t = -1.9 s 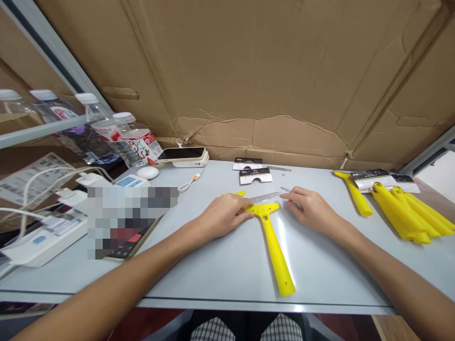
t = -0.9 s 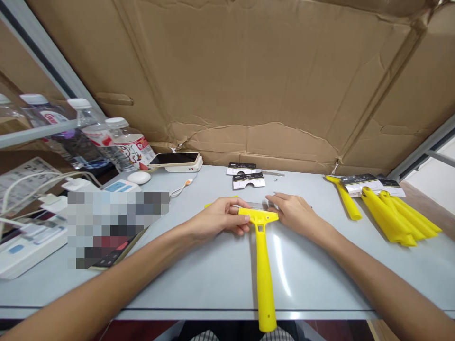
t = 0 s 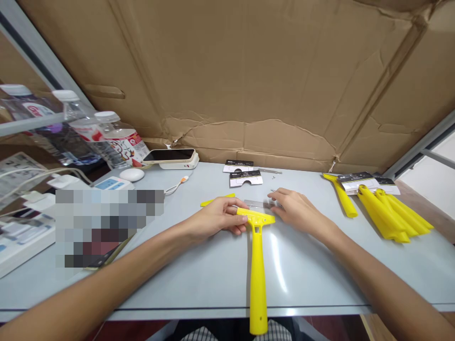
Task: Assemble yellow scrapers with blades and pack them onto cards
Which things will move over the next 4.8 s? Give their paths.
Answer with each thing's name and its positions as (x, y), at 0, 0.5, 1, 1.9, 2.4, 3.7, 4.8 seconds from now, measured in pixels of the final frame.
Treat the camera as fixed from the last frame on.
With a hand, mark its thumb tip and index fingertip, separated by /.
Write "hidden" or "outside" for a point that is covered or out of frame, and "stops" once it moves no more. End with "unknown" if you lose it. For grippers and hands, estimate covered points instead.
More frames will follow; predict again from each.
yellow scraper handle: (257, 266) (258, 267) (257, 271) (255, 272) (256, 272) (249, 265) (264, 260)
left hand: (253, 221)/(250, 213) (254, 222)/(251, 215) (253, 223)/(252, 216) (252, 223)/(250, 215) (253, 224)/(251, 217) (244, 208)/(245, 210) (251, 211)/(252, 206)
right hand: (276, 207)/(268, 203) (279, 212)/(270, 212) (272, 208)/(272, 213) (273, 213)/(273, 218) (271, 210)/(281, 209) (265, 217)/(262, 214) (270, 202)/(270, 207)

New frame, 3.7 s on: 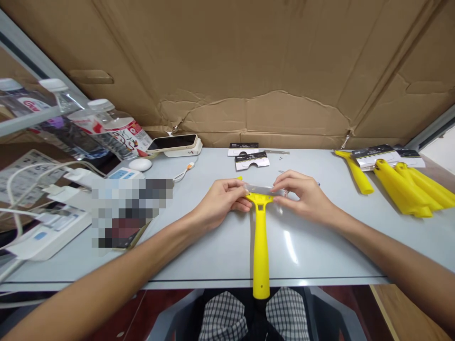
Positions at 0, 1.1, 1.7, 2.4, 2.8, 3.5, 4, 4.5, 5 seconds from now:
yellow scraper handle: (261, 242) (275, 238) (275, 240) (270, 240) (278, 244) (277, 244) (272, 242) stops
left hand: (251, 190)/(253, 191) (259, 192)/(260, 187) (257, 192)/(258, 184) (251, 190)/(253, 186) (254, 192)/(255, 192) (254, 193)/(248, 186) stops
right hand: (274, 197)/(270, 194) (279, 182)/(278, 187) (274, 191)/(277, 190) (273, 190)/(272, 189) (276, 195)/(275, 190) (275, 194)/(273, 185) (273, 193)/(272, 190) stops

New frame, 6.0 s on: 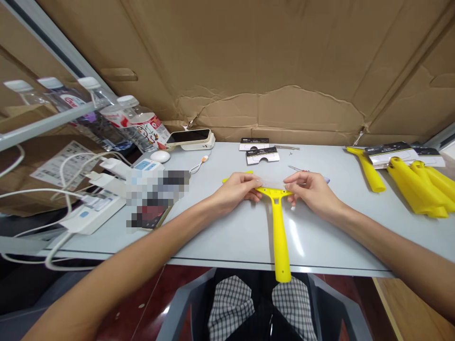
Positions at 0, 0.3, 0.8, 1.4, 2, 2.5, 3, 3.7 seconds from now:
metal scraper blade: (273, 185) (273, 185) (271, 186) (272, 185) (277, 193) (277, 190) (276, 183) (275, 184)
yellow blade cover plate: (238, 175) (238, 175) (238, 175) (238, 175) (247, 172) (276, 170) (288, 164) (306, 170)
left hand: (264, 183)/(266, 186) (264, 187)/(265, 192) (263, 189)/(262, 193) (262, 185)/(263, 190) (261, 190)/(261, 195) (261, 188)/(263, 194) (260, 183)/(261, 188) (258, 183)/(262, 188)
right hand: (283, 185)/(283, 185) (283, 185)/(284, 184) (281, 189)/(282, 186) (282, 186)/(284, 184) (253, 172)/(249, 172) (285, 166)/(288, 168) (299, 160)/(306, 164) (307, 149)/(319, 156)

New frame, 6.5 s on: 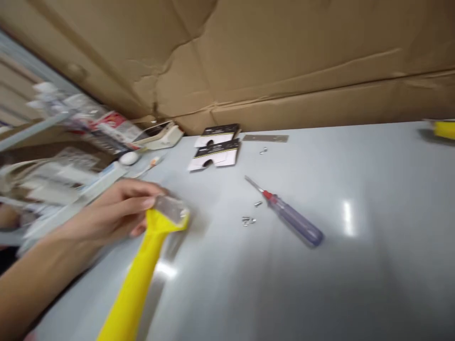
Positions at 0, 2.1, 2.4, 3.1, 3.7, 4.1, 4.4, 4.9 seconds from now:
yellow scraper handle: (141, 270) (179, 323) (186, 310) outside outside outside outside outside
metal scraper blade: (171, 207) (200, 211) (197, 206) (185, 225) (178, 230) (176, 229) (166, 238) (154, 237)
yellow blade cover plate: hidden hidden hidden (237, 179) (209, 187) (156, 204) (126, 237) (102, 260)
left hand: (177, 203)/(170, 203) (176, 209)/(174, 214) (178, 207)/(174, 213) (169, 218)/(161, 230) (165, 225)/(160, 232) (166, 222)/(155, 237) (157, 227)/(149, 241) (149, 232)/(141, 246)

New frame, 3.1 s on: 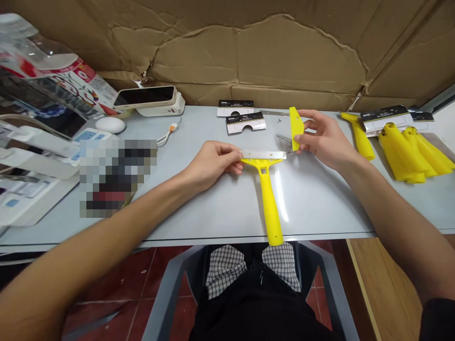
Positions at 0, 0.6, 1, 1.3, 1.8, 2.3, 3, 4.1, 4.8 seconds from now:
yellow scraper handle: (269, 200) (271, 201) (273, 200) (276, 200) (278, 201) (282, 199) (284, 201) (273, 207) (264, 202)
yellow blade cover plate: (296, 128) (297, 128) (280, 134) (267, 149) (263, 157) (264, 161) (266, 162) (264, 165) (259, 162)
left hand: (246, 156)/(246, 161) (249, 158)/(248, 161) (248, 157)/(248, 163) (251, 157)/(250, 163) (249, 159)/(252, 163) (253, 160)/(253, 164) (256, 160)/(258, 171) (253, 160)/(256, 169) (247, 157)/(249, 166)
right hand: (290, 140)/(294, 114) (299, 126)/(310, 123) (287, 134)/(290, 131) (270, 146)/(276, 145) (266, 150)/(273, 151) (263, 155)/(275, 149) (264, 160)/(278, 149) (270, 166)/(273, 156) (315, 133)/(310, 133)

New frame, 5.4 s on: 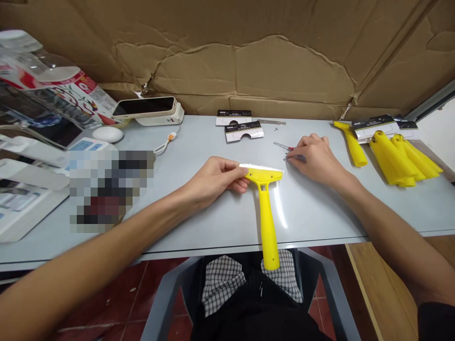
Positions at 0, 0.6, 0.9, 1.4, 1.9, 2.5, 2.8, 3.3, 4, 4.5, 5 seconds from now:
yellow scraper handle: (267, 217) (269, 221) (277, 216) (280, 217) (280, 217) (274, 215) (271, 208) (255, 198) (239, 191) (235, 196) (235, 197)
metal scraper blade: (261, 168) (264, 169) (260, 165) (257, 167) (257, 167) (265, 162) (266, 160) (267, 155) (269, 147) stops
yellow blade cover plate: (262, 175) (266, 178) (266, 174) (267, 175) (266, 177) (270, 172) (269, 168) (271, 163) (265, 155) stops
small silver screw: (288, 156) (287, 146) (264, 168) (258, 172) (257, 175) (260, 171) (261, 167) (261, 161) (260, 152) (256, 154) (255, 153)
left hand: (252, 169)/(252, 179) (254, 171)/(255, 183) (256, 169)/(256, 181) (259, 170)/(260, 181) (258, 170)/(260, 181) (260, 166)/(259, 177) (259, 160)/(260, 163) (267, 185)/(273, 168) (266, 180)/(264, 174) (261, 180)/(257, 176) (264, 174)/(256, 179)
right hand: (292, 158)/(286, 158) (284, 147)/(285, 148) (264, 170)/(264, 171) (260, 172)/(258, 177) (277, 171)/(257, 179) (266, 168)/(268, 163) (269, 166)/(271, 154) (271, 164)/(279, 153) (296, 134)/(296, 141) (288, 159)/(279, 160) (292, 158)/(283, 162)

